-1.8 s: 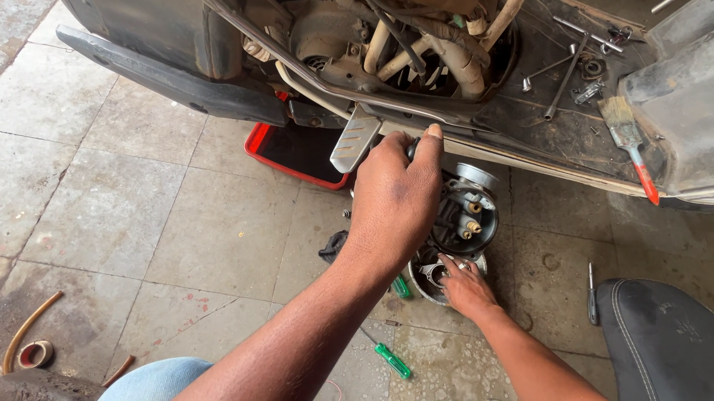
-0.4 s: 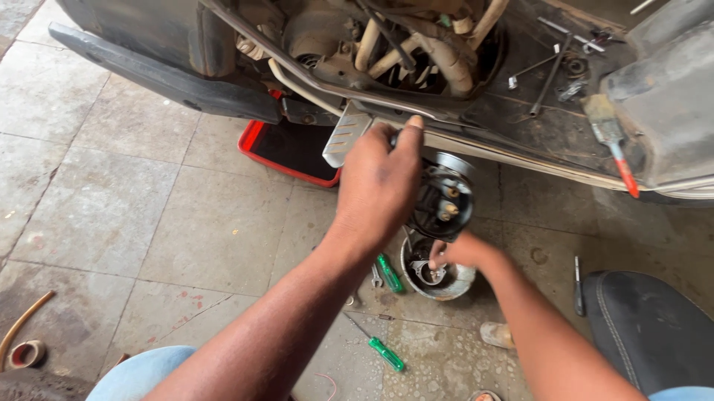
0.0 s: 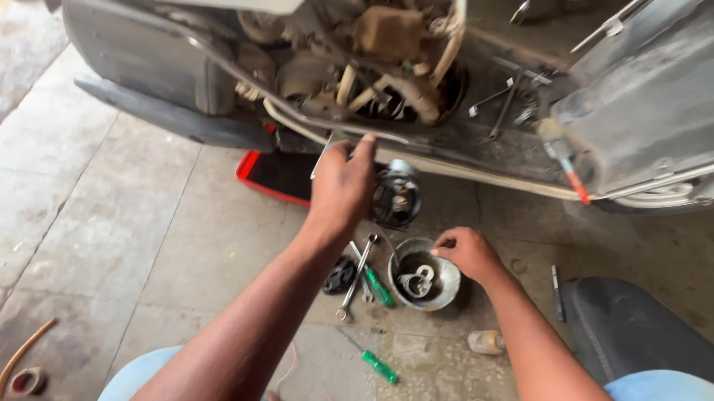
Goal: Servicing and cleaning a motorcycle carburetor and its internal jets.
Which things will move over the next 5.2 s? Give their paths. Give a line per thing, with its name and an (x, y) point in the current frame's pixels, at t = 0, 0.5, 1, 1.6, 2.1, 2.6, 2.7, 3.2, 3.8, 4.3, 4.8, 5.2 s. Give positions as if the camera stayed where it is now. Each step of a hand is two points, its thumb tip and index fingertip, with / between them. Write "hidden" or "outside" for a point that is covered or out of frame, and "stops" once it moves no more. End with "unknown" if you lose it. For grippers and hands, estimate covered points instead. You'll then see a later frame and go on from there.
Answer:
metal carburetor body: (394, 198) (383, 184) (370, 189) (368, 189) (373, 192) (368, 190) (392, 191) (421, 197) (430, 204) stops
left hand: (367, 136)/(361, 156) (354, 122)/(353, 153) (345, 134)/(353, 158) (345, 131)/(344, 152) (352, 136)/(348, 157) (353, 132)/(349, 154) (371, 134)/(364, 150) (382, 139)/(386, 175) (389, 144)/(393, 178) stops
right hand: (430, 253)/(434, 248) outside outside (590, 178)/(593, 163) (593, 201)/(596, 184) outside outside (373, 298)/(372, 280) (376, 291)/(380, 279) (376, 295)/(380, 283) stops

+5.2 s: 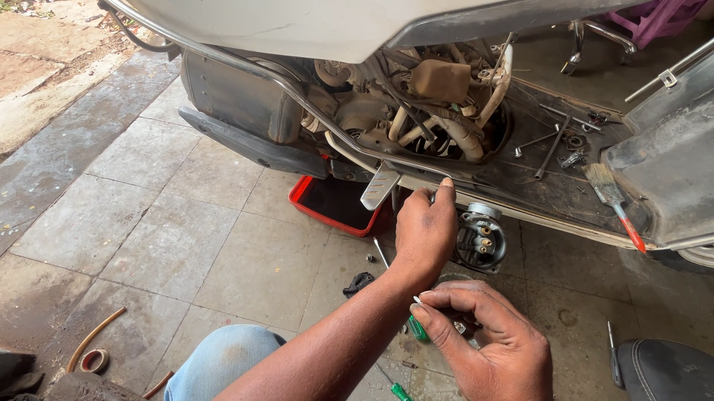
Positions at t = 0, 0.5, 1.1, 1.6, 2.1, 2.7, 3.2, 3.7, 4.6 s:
metal carburetor body: (479, 239) (479, 239) (461, 282) (477, 294) (436, 389) (432, 385) (430, 382) stops
left hand: (448, 180)/(446, 213) (448, 180)/(448, 211) (495, 193)/(478, 234) (486, 219)/(465, 253) (424, 343)/(416, 369) (413, 346)/(414, 369) (412, 348)/(408, 365) (412, 348)/(406, 362) (418, 351)/(404, 356)
right hand: (423, 314)/(426, 302) (423, 312)/(427, 302) (583, 224)/(580, 211) (576, 250)/(569, 238) (604, 228)/(602, 221) (568, 228)/(567, 223) (565, 227)/(563, 224) (567, 228)/(568, 225) (584, 228)/(585, 229)

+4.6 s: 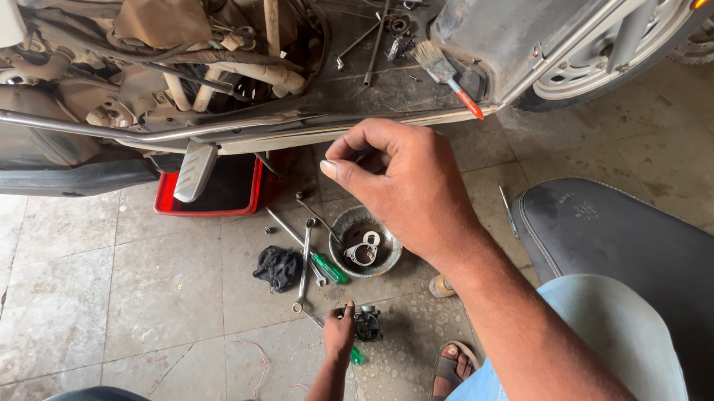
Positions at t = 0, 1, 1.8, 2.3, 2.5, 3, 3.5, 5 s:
left hand: (349, 303)/(343, 312) (353, 310)/(353, 321) (356, 310)/(351, 320) (356, 308)/(350, 320) (354, 307)/(345, 319) (348, 306)/(340, 321) (345, 266)/(339, 268) (360, 237)/(369, 226)
right hand: (328, 165)/(334, 163) (324, 167)/(334, 161) (328, 167)/(338, 162) (328, 166)/(337, 162) (328, 166)/(337, 162) (327, 168)/(336, 164) (375, 140)/(381, 134) (446, 136)/(449, 127)

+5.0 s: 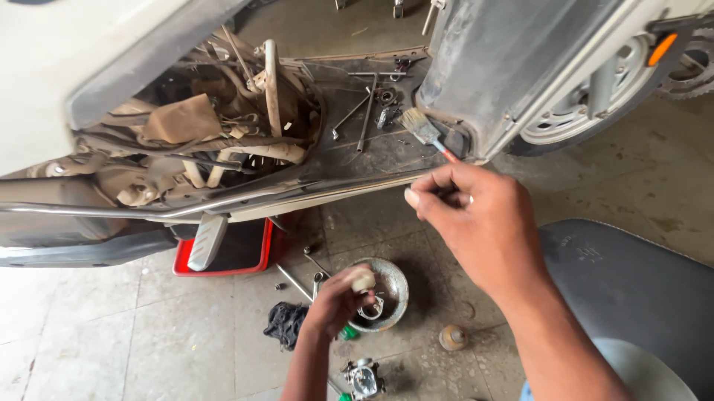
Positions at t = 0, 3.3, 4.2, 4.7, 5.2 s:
cream plastic carburetor float: (363, 281) hidden (238, 306) (186, 336) (241, 309)
left hand: (357, 280)/(367, 268) (377, 394)/(376, 326) (259, 264)/(295, 257) (245, 277)/(285, 242) (278, 274)/(306, 247)
right hand: (413, 197)/(416, 189) (377, 205)/(381, 199) (369, 247)/(372, 243) (303, 322)/(308, 306) (469, 241)/(468, 229)

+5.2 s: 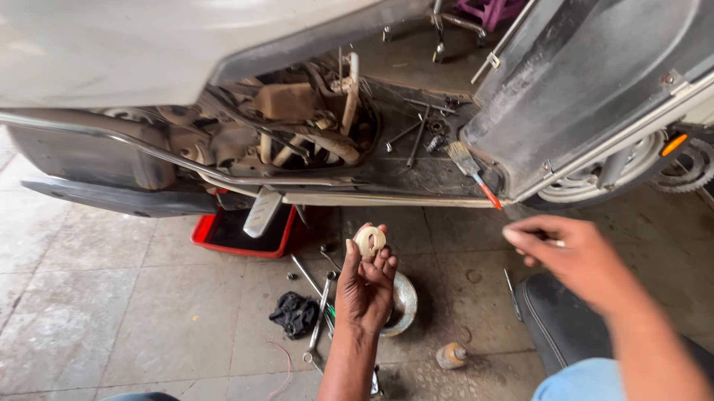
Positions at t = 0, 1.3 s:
cream plastic carburetor float: (369, 239) (397, 283)
small plastic squeeze bottle with nozzle: (451, 355) (450, 302)
left hand: (345, 242)/(367, 227) (386, 277)/(396, 279)
right hand: (511, 242)/(506, 236) (440, 327)/(448, 297)

